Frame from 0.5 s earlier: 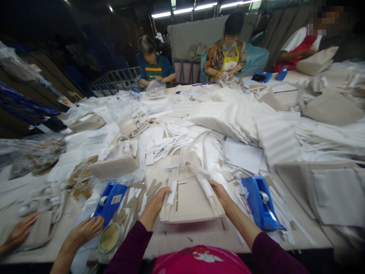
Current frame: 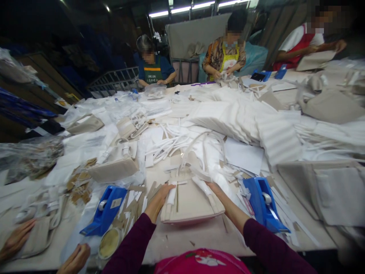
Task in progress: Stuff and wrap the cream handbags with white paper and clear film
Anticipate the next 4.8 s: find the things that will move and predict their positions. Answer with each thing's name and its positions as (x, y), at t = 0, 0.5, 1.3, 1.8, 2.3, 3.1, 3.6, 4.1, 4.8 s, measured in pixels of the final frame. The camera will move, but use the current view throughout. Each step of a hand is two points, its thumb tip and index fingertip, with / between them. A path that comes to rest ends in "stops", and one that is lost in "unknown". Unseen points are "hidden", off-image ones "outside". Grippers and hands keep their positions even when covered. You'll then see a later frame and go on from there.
cream handbag: (191, 199) (188, 200) (187, 204) stops
white foam sheet: (279, 139) (279, 139) (279, 139) (279, 139) (279, 139) (288, 131) (268, 138) (197, 178) (176, 211)
film-wrapped shoulder strap: (191, 158) (189, 158) (194, 167) (194, 167) (184, 168) (185, 166) (194, 157) (188, 164) (176, 177)
right hand: (211, 187)/(205, 184) (200, 179)/(201, 176) (205, 201)/(206, 190) (211, 184)/(212, 175) (201, 164)/(198, 157) (272, 145)/(275, 143) (291, 159)/(280, 147) (225, 183)/(213, 181) (203, 209)/(188, 209)

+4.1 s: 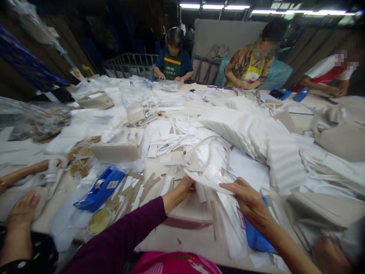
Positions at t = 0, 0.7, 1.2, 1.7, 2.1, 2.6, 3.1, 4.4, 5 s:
white foam sheet: (208, 181) (180, 210) (185, 202) (180, 185) (179, 189) (185, 190) stops
film-wrapped shoulder strap: (193, 164) (181, 174) (183, 173) (180, 172) (172, 178) (179, 176) hidden (201, 239) (220, 270)
left hand: (198, 175)/(201, 178) (155, 206)/(161, 209) unknown
right hand: (234, 192)/(221, 187) (206, 213)/(191, 209) (196, 215)/(181, 203) (183, 191)/(176, 184) (180, 202)/(170, 198) (171, 210)/(167, 204) unknown

